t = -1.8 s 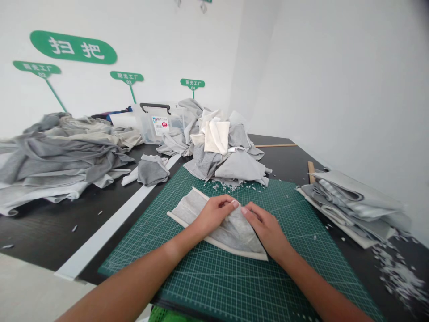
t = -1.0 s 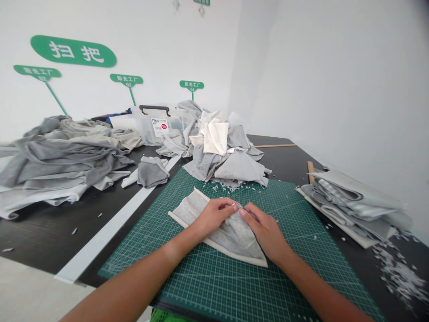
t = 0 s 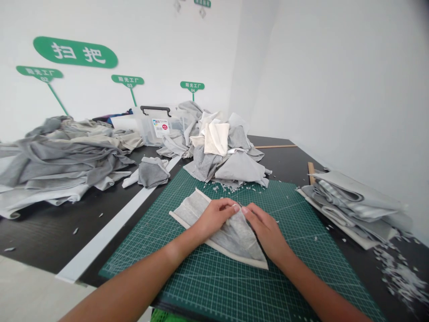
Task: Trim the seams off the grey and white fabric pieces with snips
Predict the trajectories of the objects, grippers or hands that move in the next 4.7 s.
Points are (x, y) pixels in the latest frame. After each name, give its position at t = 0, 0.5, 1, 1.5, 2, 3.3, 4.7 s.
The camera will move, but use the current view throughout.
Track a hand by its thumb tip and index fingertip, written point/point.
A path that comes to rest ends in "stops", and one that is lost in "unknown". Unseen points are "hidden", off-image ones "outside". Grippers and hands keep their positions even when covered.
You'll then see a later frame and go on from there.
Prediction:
light grey fabric piece with white edges: (227, 236) (216, 216) (221, 204) (226, 216) (227, 215) (223, 248) (222, 244)
blue-handled thread snips: (248, 217) (247, 221) (268, 200) (295, 190) (315, 176) (251, 207) hidden
left hand: (240, 207)/(242, 210) (221, 184)/(225, 185) (219, 173)/(224, 173) (213, 159)/(219, 163) (199, 144)/(208, 145) (237, 210)/(235, 215) (234, 203)/(234, 208)
right hand: (246, 209)/(248, 223) (238, 221)/(246, 232) (259, 199)/(255, 199) (278, 190)/(276, 186) (293, 177)/(286, 173) (241, 207)/(238, 207) (243, 206)/(248, 222)

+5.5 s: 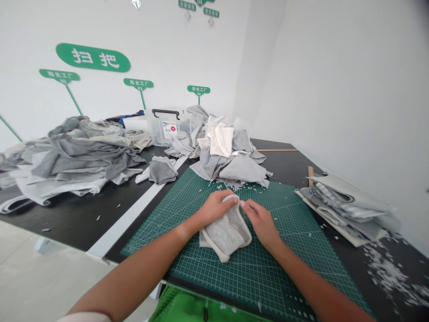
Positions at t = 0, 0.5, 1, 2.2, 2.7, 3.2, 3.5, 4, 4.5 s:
light grey fabric piece with white edges: (226, 233) (226, 233) (226, 233) (227, 234) (227, 236) (227, 236) (225, 232) (224, 215) (212, 182)
blue-handled thread snips: hidden hidden hidden (245, 209) (246, 208) (247, 207) (247, 207) (247, 211) (275, 190)
left hand: (237, 199)/(237, 204) (238, 200)/(238, 205) (238, 201)/(239, 206) (240, 202)/(237, 208) (241, 205)/(241, 209) (240, 203)/(238, 208) (237, 195)/(236, 201) (229, 175)/(232, 180) (193, 140)/(198, 142)
right hand: (243, 202)/(248, 216) (244, 202)/(248, 216) (243, 203)/(248, 216) (246, 202)/(248, 216) (245, 203)/(249, 216) (245, 201)/(249, 214) (239, 206)/(240, 211) (241, 209)/(242, 216) (264, 189)/(265, 193)

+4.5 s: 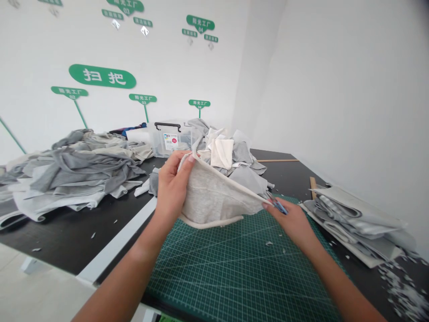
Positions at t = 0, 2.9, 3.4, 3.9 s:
light grey fabric piece with white edges: (213, 197) (78, 166) stops
darker grey fabric piece: (154, 183) (154, 176) (157, 139) (245, 246)
blue-handled thread snips: (278, 205) hidden hidden (253, 211)
left hand: (193, 156)/(198, 158) (157, 182)/(159, 182) (159, 137)/(163, 135) (248, 229)/(249, 223)

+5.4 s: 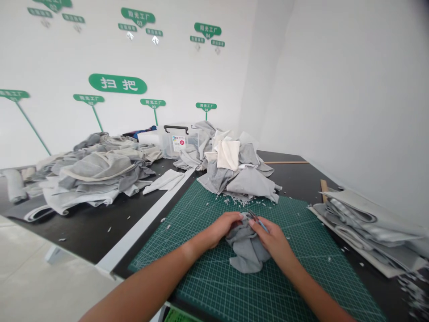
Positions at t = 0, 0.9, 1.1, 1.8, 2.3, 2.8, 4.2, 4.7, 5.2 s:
darker grey fabric piece: (247, 244) (254, 212) (256, 212) (247, 240) (249, 245) (246, 245) stops
blue-handled thread snips: (260, 224) (308, 195) (320, 194) (314, 257) (269, 222) (246, 208) stops
left hand: (244, 216)/(243, 225) (214, 194)/(216, 191) (211, 191)/(212, 189) (215, 228)/(214, 235) (233, 218)/(226, 215) (233, 211)/(234, 213) (236, 211)/(236, 209) (235, 206)/(236, 212) (236, 209)/(239, 210)
right hand: (251, 220)/(249, 226) (294, 195)/(312, 218) (304, 195)/(326, 219) (303, 260)/(318, 269) (261, 223)/(263, 232) (240, 209)/(238, 206) (242, 209)/(241, 211) stops

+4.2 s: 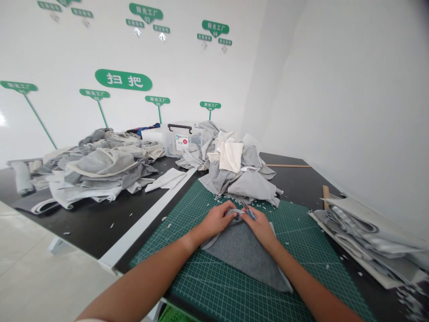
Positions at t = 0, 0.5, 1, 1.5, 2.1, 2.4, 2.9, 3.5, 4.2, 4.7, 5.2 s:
right hand: (243, 212)/(242, 214) (242, 211)/(240, 215) (241, 211)/(240, 216) (242, 213)/(242, 219) (242, 213)/(240, 217) (241, 213)/(240, 219) (240, 214)/(239, 220) (240, 213)/(241, 221) stops

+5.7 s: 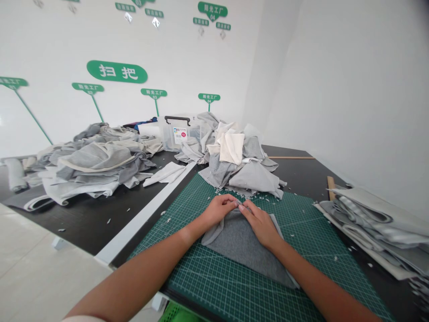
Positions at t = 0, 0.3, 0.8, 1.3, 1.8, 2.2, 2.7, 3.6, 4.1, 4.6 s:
darker grey fabric piece: (245, 246) (245, 246) (245, 247) (250, 240) (237, 238) (239, 242) (239, 246) (239, 250) stops
blue-handled thread snips: hidden hidden hidden (263, 199) (275, 224) (276, 223) (278, 228) (276, 228) (280, 227) (276, 226)
left hand: (240, 203)/(240, 205) (240, 203)/(240, 205) (240, 204)/(240, 207) (230, 196)/(230, 198) (211, 198)/(213, 200) (245, 204)/(246, 195) (253, 216)/(256, 217) (255, 228)/(258, 226) (256, 221)/(258, 225) (258, 223)/(253, 227)
right hand: (243, 207)/(244, 214) (244, 207)/(244, 215) (244, 206)/(246, 216) (257, 198)/(262, 209) (266, 220)/(271, 226) (266, 221)/(265, 224) (268, 224)/(265, 229) (265, 225)/(263, 223) stops

